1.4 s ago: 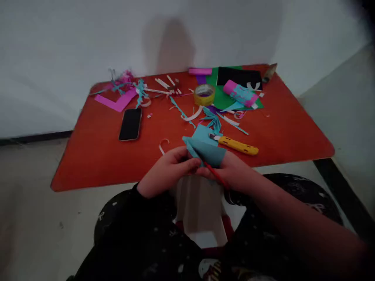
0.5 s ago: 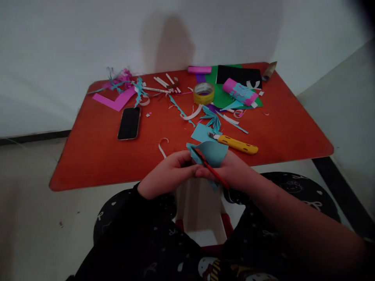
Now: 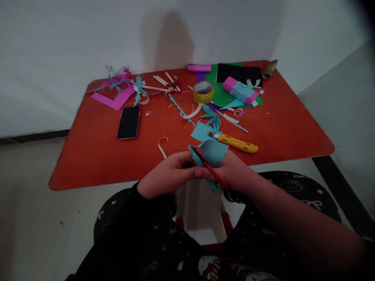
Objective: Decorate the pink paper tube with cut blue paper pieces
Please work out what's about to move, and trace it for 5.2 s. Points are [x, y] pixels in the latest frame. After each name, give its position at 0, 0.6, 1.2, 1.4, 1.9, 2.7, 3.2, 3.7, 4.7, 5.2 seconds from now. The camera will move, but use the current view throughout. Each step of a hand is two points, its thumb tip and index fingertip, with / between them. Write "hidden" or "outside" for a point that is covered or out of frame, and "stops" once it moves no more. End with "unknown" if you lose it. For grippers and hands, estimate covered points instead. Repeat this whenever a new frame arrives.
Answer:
pleated blue paper piece: [198, 160] [200, 155] [191, 141] [192, 143] [198, 146] [208, 140] [206, 137] [183, 139] [193, 145] [194, 147]
red-handled scissors: [212, 169] [214, 163] [229, 120] [232, 121] [237, 126] [241, 127] [241, 127] [237, 124] [208, 161] [209, 161]
triangular blue paper offcut: [214, 151] [211, 145] [245, 114] [241, 115] stops
left hand: [209, 171]/[211, 167] [211, 164]/[208, 163] [196, 140]/[194, 140] [195, 138]/[191, 142] [198, 142]/[198, 144] [208, 145]/[205, 145] [208, 145]/[204, 146] [180, 139]/[186, 144] [194, 147]/[192, 152] [196, 150]/[194, 155]
right hand: [191, 174]/[189, 162] [194, 166]/[188, 141] [228, 129]/[235, 130] [236, 132]/[241, 131] [236, 130]/[241, 129] [205, 141]/[206, 140] [203, 141]/[205, 143] [239, 131]/[243, 131] [199, 164]/[204, 168] [198, 164]/[203, 168]

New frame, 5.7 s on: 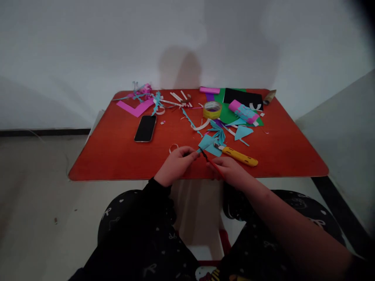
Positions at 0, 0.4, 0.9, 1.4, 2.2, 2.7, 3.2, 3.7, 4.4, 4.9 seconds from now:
pleated blue paper piece: [198, 151] [201, 155] [201, 153] [195, 150] [206, 157] [205, 155] [206, 151] [207, 151] [207, 154] [200, 134]
red-handled scissors: [212, 164] [212, 168] [215, 162] [216, 156] [214, 162] stops
small folded blue paper offcut: [206, 145] [209, 149] [198, 123] stops
left hand: [201, 152]/[197, 159] [204, 157]/[201, 162] [205, 154]/[202, 158] [196, 146]/[200, 149] [207, 156]/[207, 158] [204, 151]/[204, 154] [201, 150]/[199, 149] [207, 155]/[204, 152] [209, 156]/[210, 153] [202, 136]/[200, 135]
right hand: [204, 165]/[213, 175] [202, 167]/[209, 175] [203, 161]/[213, 171] [217, 161]/[221, 162] [209, 158]/[207, 157] [212, 157]/[209, 154] [215, 150]/[214, 153] [216, 150]/[214, 153] [211, 154]/[207, 156] [245, 111]/[248, 110]

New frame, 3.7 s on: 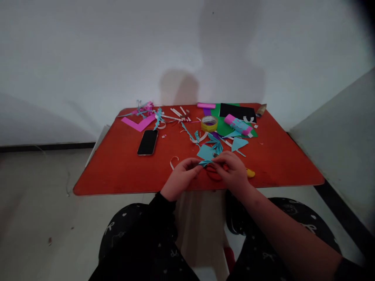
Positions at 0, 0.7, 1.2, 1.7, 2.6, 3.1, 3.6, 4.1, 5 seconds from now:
pleated blue paper piece: [206, 163] [206, 166] [199, 147] [201, 150] [201, 156] [200, 160] [200, 163] [195, 159] [195, 156]
pink paper tube with blue decoration: [238, 125] [238, 125] [237, 124] [229, 131] [208, 150] [205, 153] [204, 156] [205, 154] [196, 166]
left hand: [206, 167]/[203, 164] [208, 168]/[209, 164] [200, 149]/[199, 148] [202, 150]/[197, 149] [204, 153]/[202, 152] [201, 154]/[202, 158] [199, 156]/[199, 160] [195, 154]/[194, 157] [194, 158]/[194, 156]
right hand: [214, 162]/[212, 164] [210, 165]/[206, 168] [240, 124]/[243, 123] unknown

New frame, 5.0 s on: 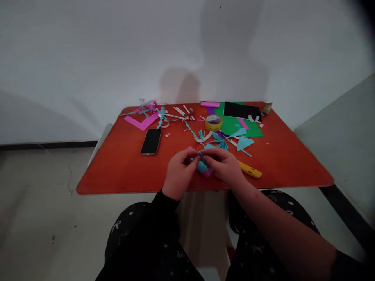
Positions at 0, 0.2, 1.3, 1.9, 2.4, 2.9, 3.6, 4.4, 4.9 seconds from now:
pleated blue paper piece: [200, 155] [200, 156] [204, 158] [204, 160] [207, 162] [207, 164] [202, 166] [211, 176] [210, 175]
red-handled scissors: [218, 173] [218, 173] [218, 173] [218, 173] [220, 170] [221, 168] [237, 188] [235, 191] [233, 191]
left hand: [199, 158]/[200, 155] [199, 157]/[199, 153] [202, 160]/[201, 156] [200, 161]/[201, 157] [202, 162]/[204, 158] [198, 167]/[196, 164] [194, 166]/[191, 163] [205, 174]/[202, 172] [204, 173]/[201, 171]
right hand: [203, 158]/[200, 154] [201, 162]/[198, 152] [205, 163]/[200, 153] [209, 162]/[200, 156] [210, 166]/[203, 159] [221, 170]/[221, 169] [231, 195]/[235, 197] [226, 198]/[236, 201] [223, 194]/[238, 200]

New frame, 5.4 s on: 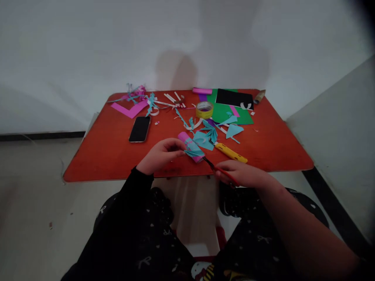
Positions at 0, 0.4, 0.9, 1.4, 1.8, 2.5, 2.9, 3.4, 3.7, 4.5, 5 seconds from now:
pleated blue paper piece: [193, 153] [200, 157] [198, 157] [197, 152] [200, 155] [200, 154] [199, 154] [197, 150] [197, 144] [193, 131] [193, 131]
red-handled scissors: [222, 172] [217, 173] [215, 171] [215, 170] [214, 171] [213, 170] [213, 170] [226, 148] [221, 141] [224, 135] [224, 135]
left hand: [189, 153]/[185, 150] [195, 157]/[190, 154] [194, 157]/[190, 153] [192, 153]/[187, 150] [194, 155]/[192, 152] [195, 155]/[192, 152] [194, 155]/[191, 152] [191, 151]/[188, 147] [191, 147]/[188, 143] [188, 138]/[184, 140] [188, 138]/[185, 140]
right hand: [210, 175]/[221, 181] [206, 175]/[217, 181] [204, 175]/[218, 179] [205, 174]/[216, 180] [204, 174]/[218, 180] [203, 173]/[218, 178] [202, 174]/[215, 179] [225, 149]/[225, 152] [220, 144]/[220, 143] [195, 144]/[190, 139] [194, 144]/[191, 140]

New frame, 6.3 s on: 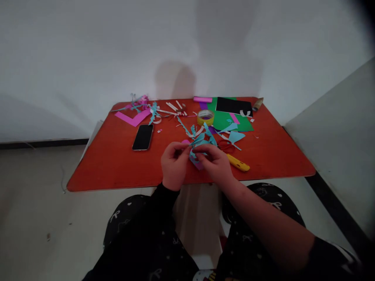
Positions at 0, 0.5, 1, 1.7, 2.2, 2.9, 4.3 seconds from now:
left hand: [191, 146]/[187, 148] [195, 148]/[191, 149] [195, 150]/[193, 152] [196, 150]/[194, 151] [194, 148]/[191, 149] [195, 149]/[191, 148] [191, 144]/[187, 144]
right hand: [196, 154]/[194, 151] [206, 143]/[206, 137] [205, 147]/[207, 150] [204, 147]/[205, 148] [206, 147]/[207, 147] [209, 144]/[209, 146] [198, 152]/[199, 146]

